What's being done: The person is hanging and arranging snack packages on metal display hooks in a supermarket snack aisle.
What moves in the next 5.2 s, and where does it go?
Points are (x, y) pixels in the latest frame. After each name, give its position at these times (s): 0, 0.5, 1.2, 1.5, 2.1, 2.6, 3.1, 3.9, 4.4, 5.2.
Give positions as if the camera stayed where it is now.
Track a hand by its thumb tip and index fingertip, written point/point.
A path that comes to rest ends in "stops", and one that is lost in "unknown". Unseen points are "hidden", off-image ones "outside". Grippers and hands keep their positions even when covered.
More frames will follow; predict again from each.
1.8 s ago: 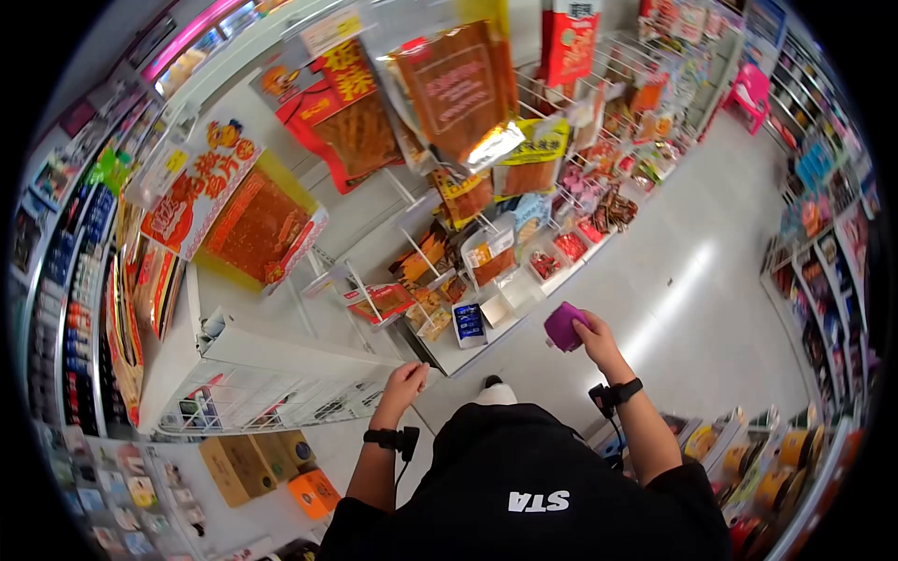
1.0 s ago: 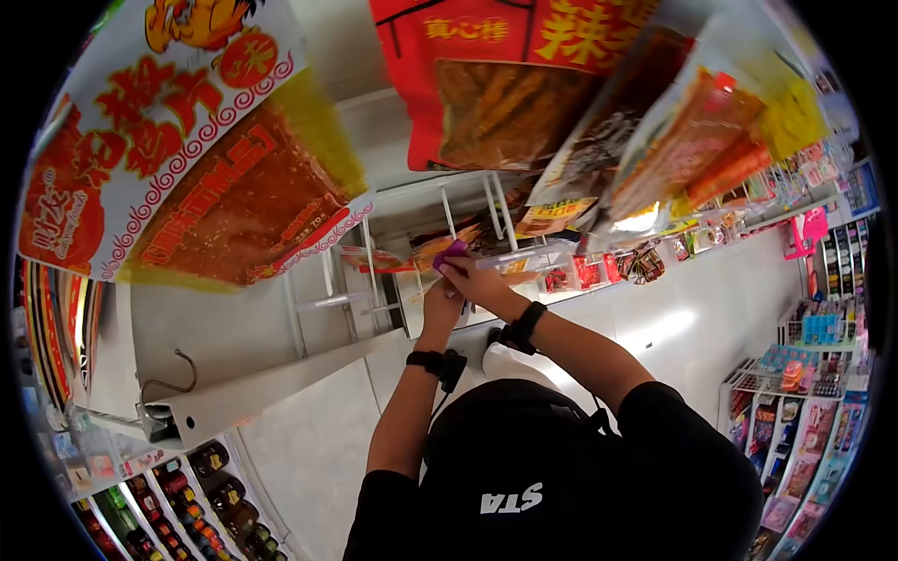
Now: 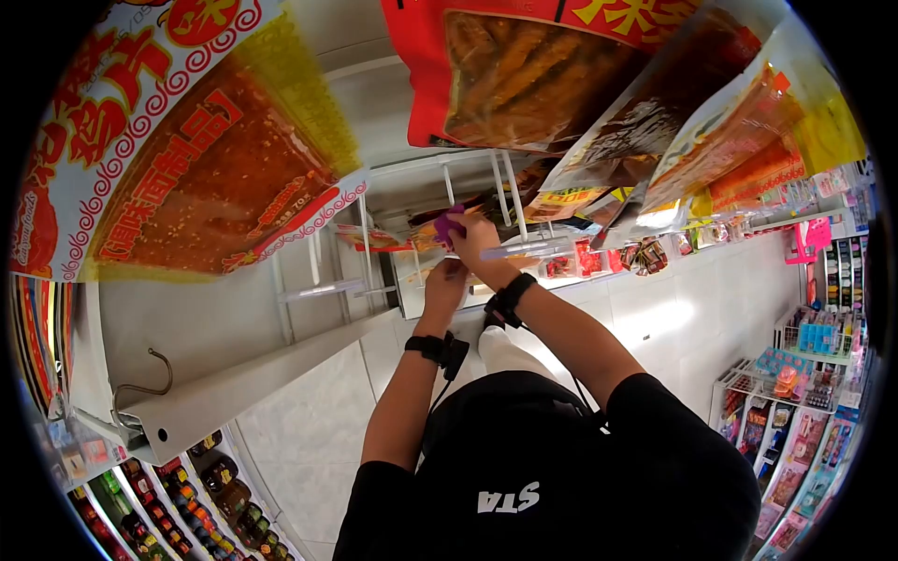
purple cleaning cloth: (448, 226) (444, 198) (448, 226) (452, 205) (360, 281) (361, 277) (362, 273) (354, 246) (379, 264) (371, 237)
left hand: (463, 261)/(462, 259) (465, 261)/(462, 261) (459, 267)/(458, 262) (443, 275)/(436, 262) (389, 309)/(380, 289) (396, 314)/(381, 286) (400, 314)/(378, 287) (396, 316)/(380, 286) stops
right hand: (448, 238)/(448, 222) (442, 206)/(443, 195) (447, 236)/(444, 230) (450, 206)/(444, 202) (380, 289)/(370, 282) (364, 204)/(356, 202) (382, 286)/(368, 273) (371, 242)/(369, 240) (393, 267)/(387, 259) (373, 244)/(363, 238)

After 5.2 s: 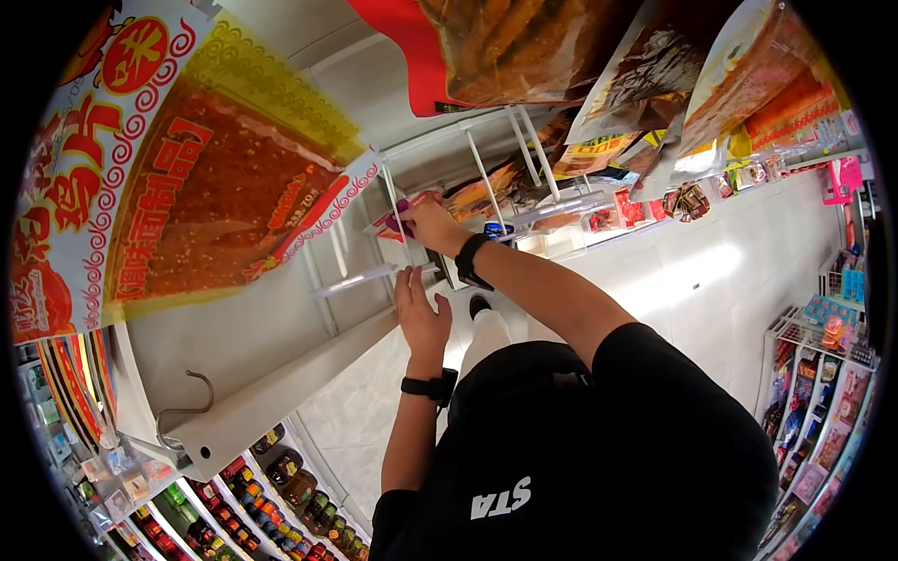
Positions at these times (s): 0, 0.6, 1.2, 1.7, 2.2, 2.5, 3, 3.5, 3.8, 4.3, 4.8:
purple cleaning cloth: (404, 215) (502, 201) (508, 225) (522, 206) (407, 349) (327, 261) (312, 179) (307, 138) (316, 156) (332, 220) (361, 266)
left hand: (434, 291)/(417, 263) (452, 284)/(440, 254) (503, 263)/(494, 232) (497, 260)/(488, 238) (397, 310)/(353, 288) (386, 305)/(347, 285) (390, 311)/(349, 284) (388, 316)/(347, 283) (388, 320)/(347, 284) (386, 316)/(349, 282) (383, 313)/(323, 281)
right hand: (408, 221)/(397, 217) (515, 208)/(508, 195) (500, 207)/(500, 204) (525, 207)/(517, 198) (455, 347)/(405, 336) (350, 263)/(315, 250) (317, 162)/(299, 164) (313, 119)/(302, 121) (326, 139)/(308, 141) (349, 207)/(325, 207) (391, 249)/(347, 251)

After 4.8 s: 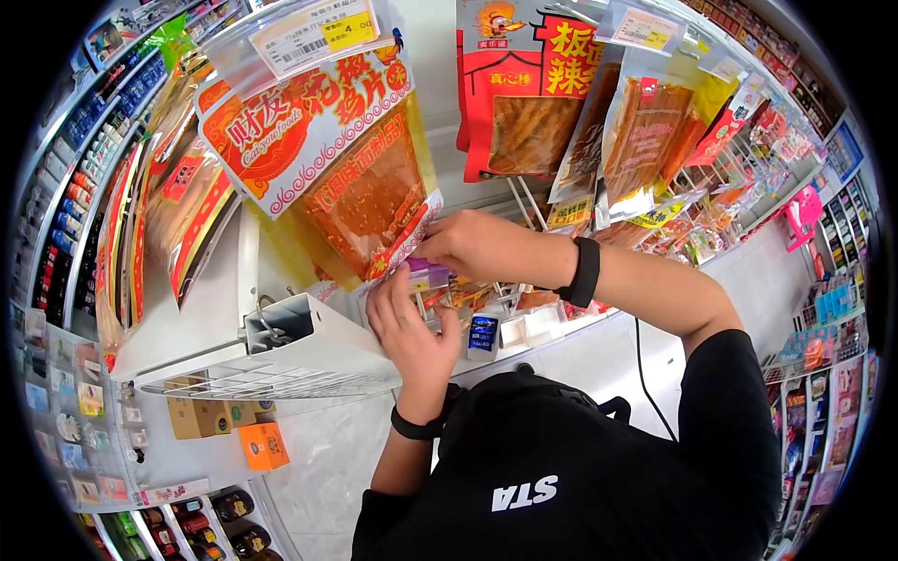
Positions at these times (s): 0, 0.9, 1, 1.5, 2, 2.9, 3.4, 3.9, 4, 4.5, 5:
purple cleaning cloth: (422, 266) (522, 203) (519, 201) (500, 177) (486, 161) (514, 215) (425, 252) (407, 264) (412, 245) (410, 246) (398, 176)
left hand: (433, 304)/(405, 261) (533, 271)/(531, 236) (533, 267)/(533, 235) (531, 264)/(532, 237) (521, 256)/(532, 236) (517, 308)/(520, 276) (455, 298)/(434, 260) (450, 299)/(433, 266) (448, 299)/(434, 267) (435, 304)/(430, 266) (428, 308)/(426, 270)
right hand: (445, 257)/(416, 253) (541, 221)/(534, 211) (535, 217)/(531, 210) (517, 179)/(511, 174) (489, 160)/(498, 155) (539, 232)/(518, 227) (442, 269)/(421, 248) (427, 260)/(405, 248) (423, 240)/(407, 231) (419, 238)/(405, 234) (404, 199)/(397, 193)

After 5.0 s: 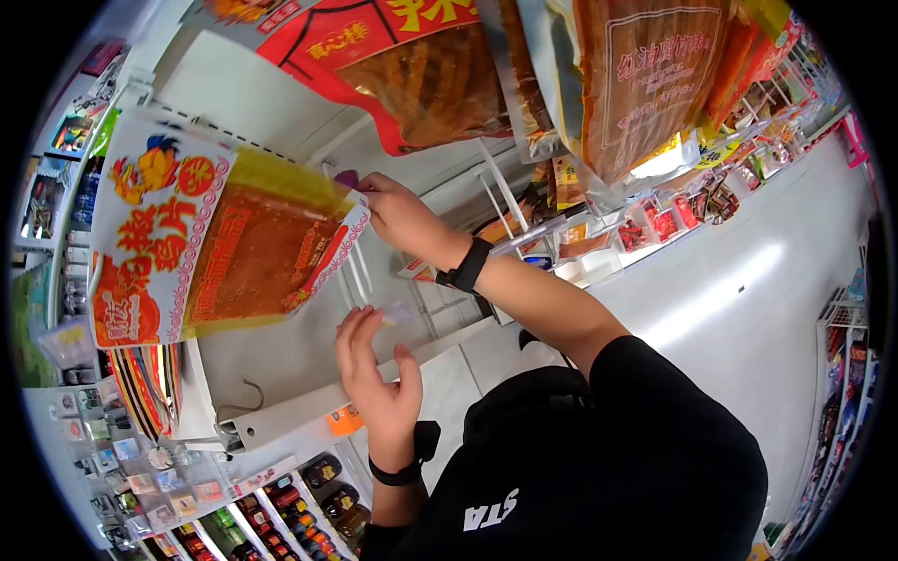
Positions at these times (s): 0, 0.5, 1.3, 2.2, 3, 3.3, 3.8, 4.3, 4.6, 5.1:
purple cleaning cloth: (348, 181) (374, 269) (376, 297) (459, 282) (524, 233) (530, 210) (527, 209) (506, 210) (502, 208) (473, 157)
left hand: (393, 347)/(378, 311) (393, 346)/(376, 308) (391, 350)/(375, 317) (398, 344)/(385, 313) (590, 448)/(625, 434) unknown
right hand: (363, 205)/(354, 200) (390, 270)/(363, 268) (385, 290)/(362, 281) (472, 281)/(456, 268) (545, 214)/(521, 189) (528, 216)/(505, 189) (537, 207)/(519, 183) (538, 210)/(515, 182) (529, 200)/(508, 178) (488, 141)/(480, 129)

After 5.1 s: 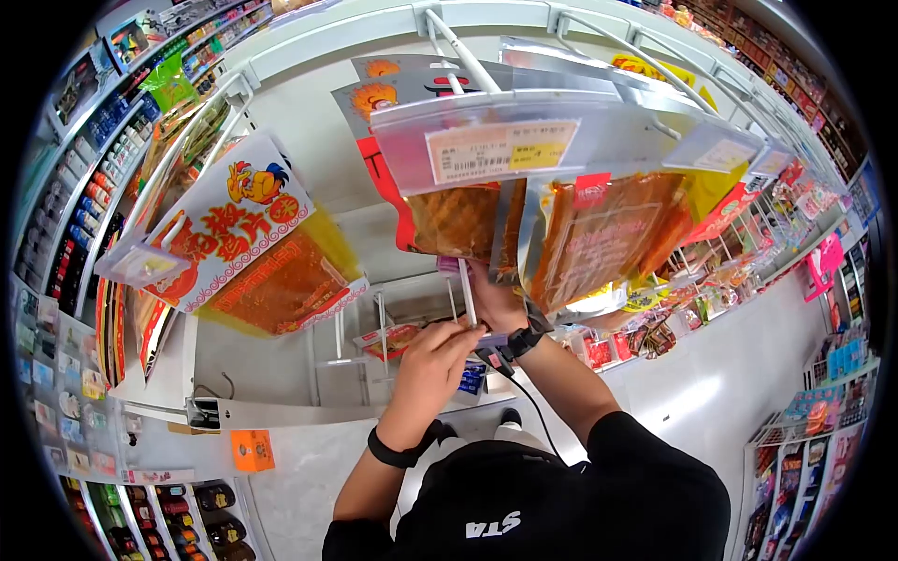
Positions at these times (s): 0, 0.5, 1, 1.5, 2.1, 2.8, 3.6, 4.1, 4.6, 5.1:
purple cleaning cloth: (450, 264) (453, 277) (454, 270) (449, 278) (558, 395) (673, 328) (679, 250) (645, 193) (678, 250) (650, 196)
left hand: (469, 342)/(476, 324) (468, 340)/(479, 322) (469, 339)/(479, 323) (472, 338)/(483, 324) (472, 335)/(481, 324) (601, 371)/(601, 361) (689, 309)/(694, 280) (679, 283)/(686, 274) stops
right hand: (466, 255)/(462, 243) (468, 263)/(459, 255) (466, 261)/(458, 253) (466, 265)/(453, 262) (558, 381)/(547, 372) (678, 332)/(674, 322) (688, 254)/(681, 247) (652, 198)/(645, 190) (689, 253)/(680, 242) (656, 206)/(649, 198)

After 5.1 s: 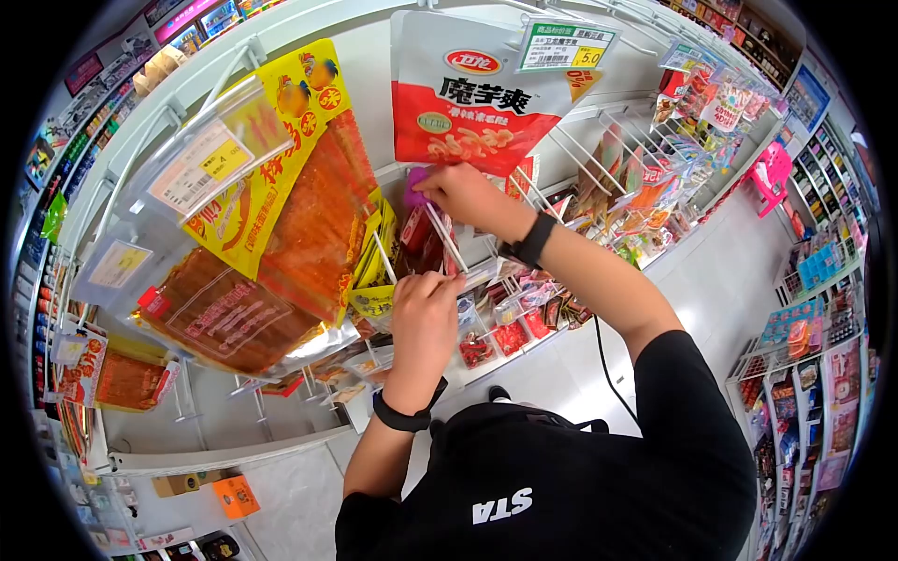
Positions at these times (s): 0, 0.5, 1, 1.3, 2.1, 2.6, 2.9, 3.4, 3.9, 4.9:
purple cleaning cloth: (418, 187) (424, 204) (472, 244) (455, 248) (456, 254) (502, 254) (549, 282) (544, 203) (554, 197) (527, 187)
left hand: (451, 290)/(459, 281) (451, 291)/(458, 278) (453, 285)/(458, 279) (453, 287)/(458, 279) (453, 287)/(459, 279) (447, 293)/(454, 283) (461, 287)/(462, 270) (553, 234)/(551, 225) stops
right hand: (429, 196)/(418, 190) (438, 209)/(426, 202) (479, 241)/(469, 237) (470, 248)/(454, 239) (465, 254)/(450, 249) (516, 259)/(500, 250) (572, 284)/(556, 279) (560, 216)/(549, 212) (567, 201)/(550, 197) (543, 188)/(532, 191)

